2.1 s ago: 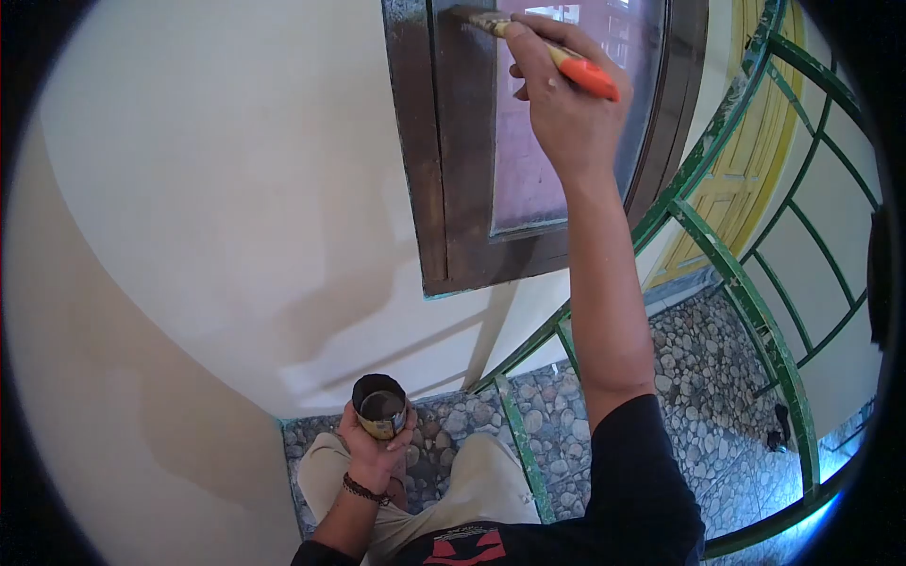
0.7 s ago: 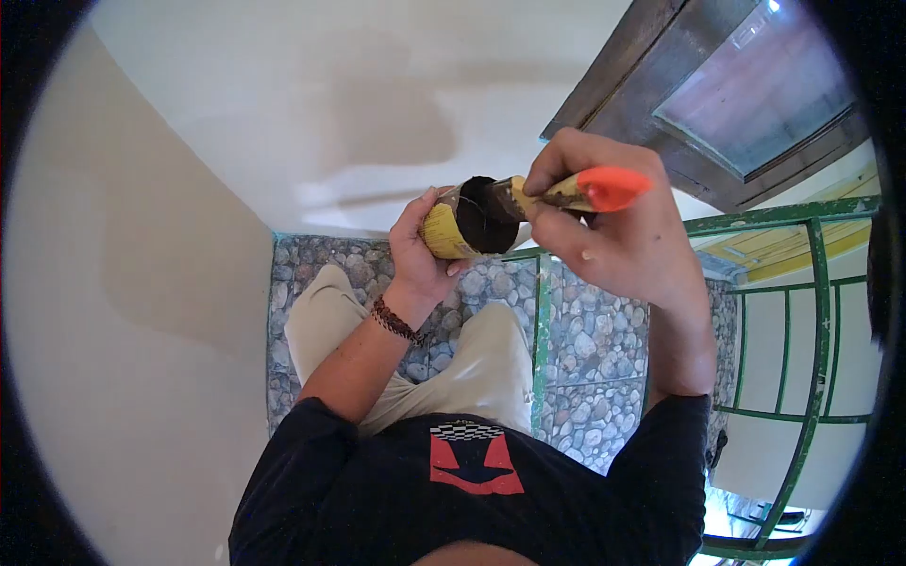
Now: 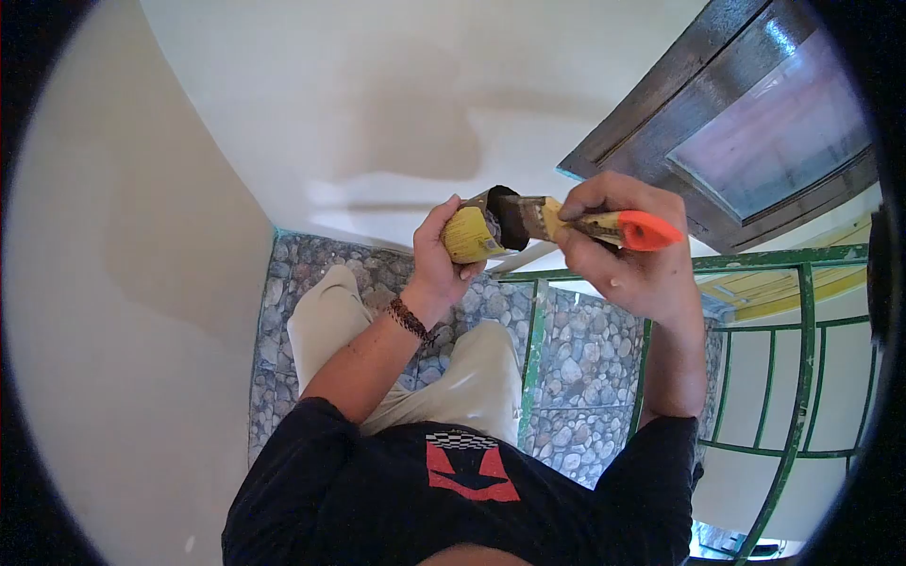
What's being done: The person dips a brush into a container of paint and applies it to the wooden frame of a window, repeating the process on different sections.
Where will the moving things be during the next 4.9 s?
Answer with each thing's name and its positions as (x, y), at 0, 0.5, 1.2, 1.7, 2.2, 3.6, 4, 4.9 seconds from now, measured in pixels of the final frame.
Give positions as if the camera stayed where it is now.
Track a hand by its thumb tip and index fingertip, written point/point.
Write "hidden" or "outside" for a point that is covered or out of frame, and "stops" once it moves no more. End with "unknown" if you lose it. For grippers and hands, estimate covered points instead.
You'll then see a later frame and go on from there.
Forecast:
paintbrush with orange-tipped handle: (569, 222) (536, 203) (560, 213) (566, 201) (576, 216) (579, 180) (578, 195) (591, 222)
right hand: (566, 235)/(578, 218) (523, 200)/(558, 210) (563, 221)/(571, 202) (571, 210)/(578, 190) (596, 231)/(590, 220) (581, 186)/(589, 171) (580, 195)/(588, 177) (615, 242)/(620, 237)

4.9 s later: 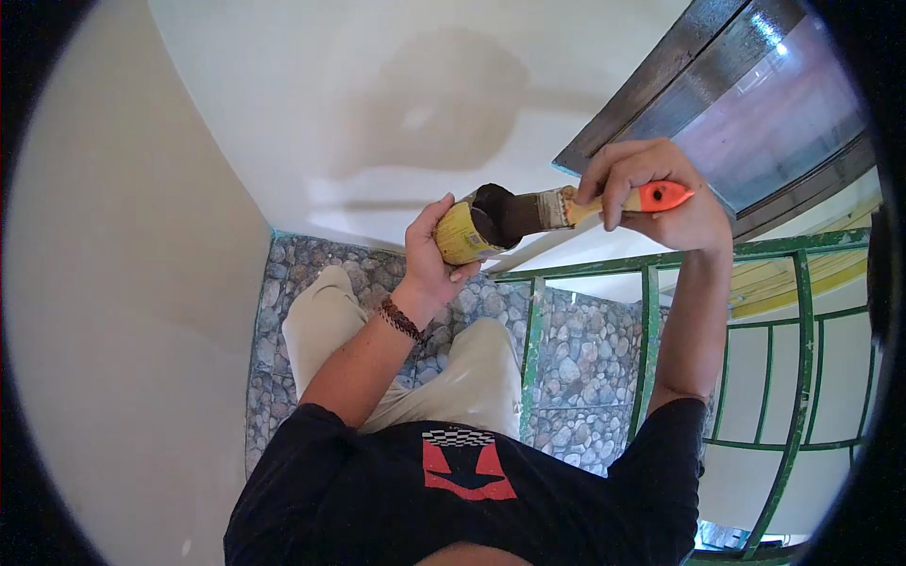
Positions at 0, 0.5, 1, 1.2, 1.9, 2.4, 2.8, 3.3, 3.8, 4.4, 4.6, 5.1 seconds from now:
paintbrush with orange-tipped handle: (585, 205) (593, 203) (706, 191) (765, 104) (718, 117) (694, 132) (650, 165) (630, 181) (599, 198) (649, 170) (642, 161) (591, 209)
right hand: (609, 225)/(613, 218) (601, 212)/(614, 193) (692, 199)/(706, 192) (750, 131)/(768, 112) (704, 147)/(716, 129) (683, 159)/(691, 143) (647, 188)/(653, 171) (624, 206)/(629, 191) (596, 224)/(597, 211) (646, 191)/(646, 171) (634, 191)/(636, 175) (593, 232)/(594, 218)

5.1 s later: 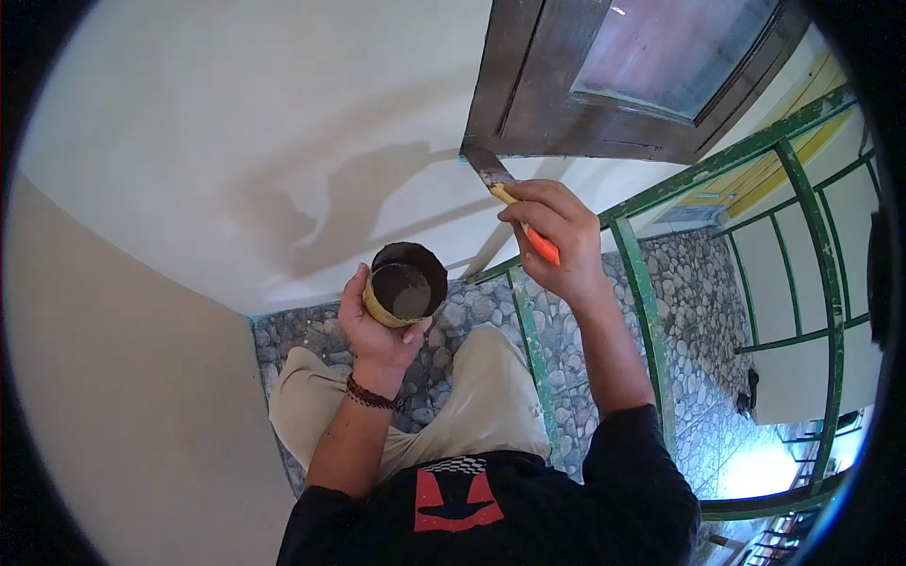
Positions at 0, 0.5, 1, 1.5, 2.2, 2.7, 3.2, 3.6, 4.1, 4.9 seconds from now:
paintbrush with orange-tipped handle: (508, 200) (597, 128) (539, 184) (625, 40) (650, 5) hidden (569, 161) (673, 40) (583, 131) (558, 195)
left hand: (356, 267)/(397, 260) (354, 272)/(400, 258) (356, 272)/(402, 258) (355, 271)/(404, 259) (365, 259)/(413, 256) (368, 258)/(419, 255) (370, 265)/(420, 258) (369, 269)/(419, 256) (365, 277)/(417, 267) (365, 278)/(420, 265)
right hand: (523, 224)/(513, 210) (597, 164)/(592, 146) (555, 215)/(545, 198) (639, 80)/(628, 45) (669, 38)/(657, 13) unknown

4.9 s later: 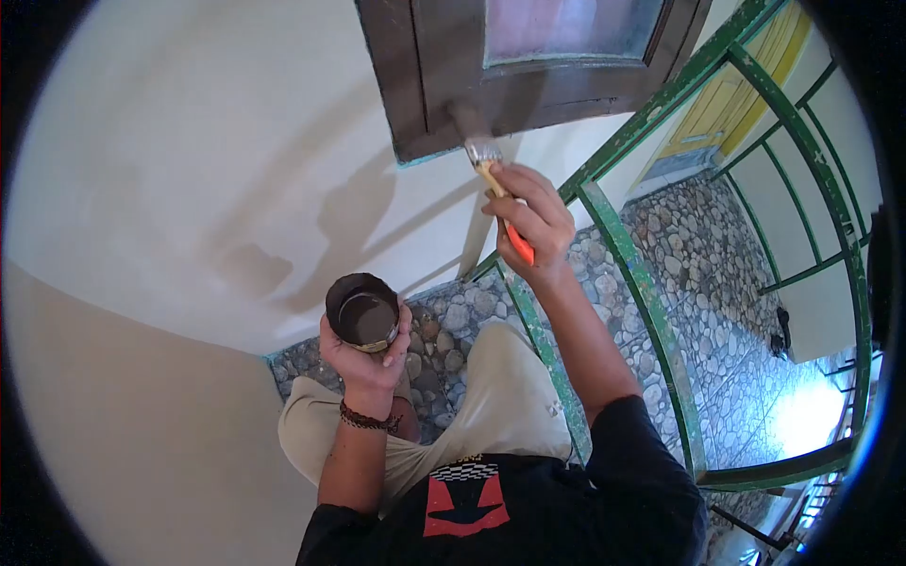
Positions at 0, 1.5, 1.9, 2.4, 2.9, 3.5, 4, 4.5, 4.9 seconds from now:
paintbrush with orange-tipped handle: (493, 178) outside outside outside (554, 75) (528, 121) (523, 144) (518, 175) (514, 166)
left hand: (326, 304)/(374, 282) (339, 293)/(388, 282) (339, 295)/(391, 280) (339, 298)/(394, 285) (338, 302)/(383, 287) stops
right hand: (496, 207)/(491, 202) outside outside outside (546, 80)/(557, 68) (527, 126)/(537, 113) (518, 173)/(516, 162) (514, 187)/(519, 181) (511, 184)/(522, 177)

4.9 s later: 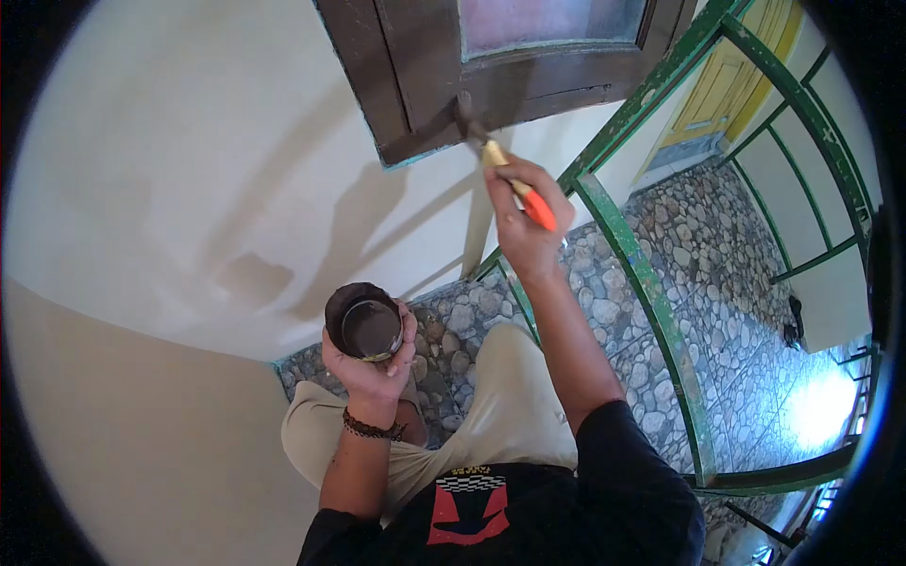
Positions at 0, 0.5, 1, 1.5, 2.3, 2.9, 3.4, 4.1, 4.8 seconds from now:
paintbrush with orange-tipped handle: (500, 161) (497, 162) (506, 157) (505, 138) (535, 184) (368, 306) (362, 293) (345, 279) (341, 275)
small yellow paint can: (364, 323) (367, 321) (369, 319) (371, 320) (357, 327) (377, 318) (376, 312) (371, 300) (367, 298)
left hand: (330, 314)/(374, 294) (330, 312)/(382, 292) (332, 310)/(386, 290) (332, 311)/(387, 292) (317, 319)/(369, 293) (326, 310)/(355, 288) (327, 304)/(355, 282) (330, 294)/(360, 290) (324, 298)/(354, 285)
right hand: (498, 181)/(508, 173) (497, 177)/(505, 170) (506, 169)/(511, 159) (512, 157)/(514, 144) (525, 199)/(537, 193) (370, 306)/(371, 274) (357, 300)/(357, 283) (359, 289)/(343, 273) (328, 282)/(356, 269)

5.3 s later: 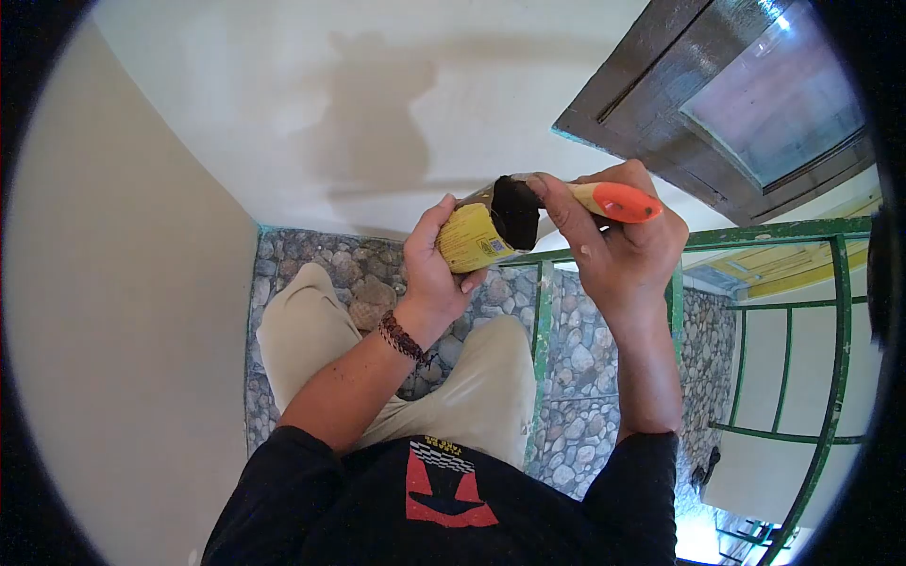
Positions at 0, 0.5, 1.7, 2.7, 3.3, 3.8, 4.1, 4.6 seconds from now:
paintbrush with orange-tipped handle: (563, 195) (595, 207) (604, 240) (617, 237) (647, 252) (621, 198) (612, 185) (612, 191)
small yellow paint can: (487, 225) (482, 224) (493, 229) (501, 237) (479, 230) (460, 261) (442, 271) (436, 275)
left hand: (442, 197)/(477, 209) (436, 196)/(483, 205) (446, 199)/(488, 205) (454, 202)/(492, 214) (425, 200)/(473, 207) (403, 221)/(474, 225) (404, 231)/(448, 224) (401, 235)/(439, 226)
right hand: (546, 186)/(580, 199) (589, 197)/(613, 193) (603, 249)/(618, 235) (622, 248)/(632, 234) (672, 272)/(668, 260) (614, 216)/(632, 215) (605, 202)/(623, 202) (601, 201)/(617, 202)

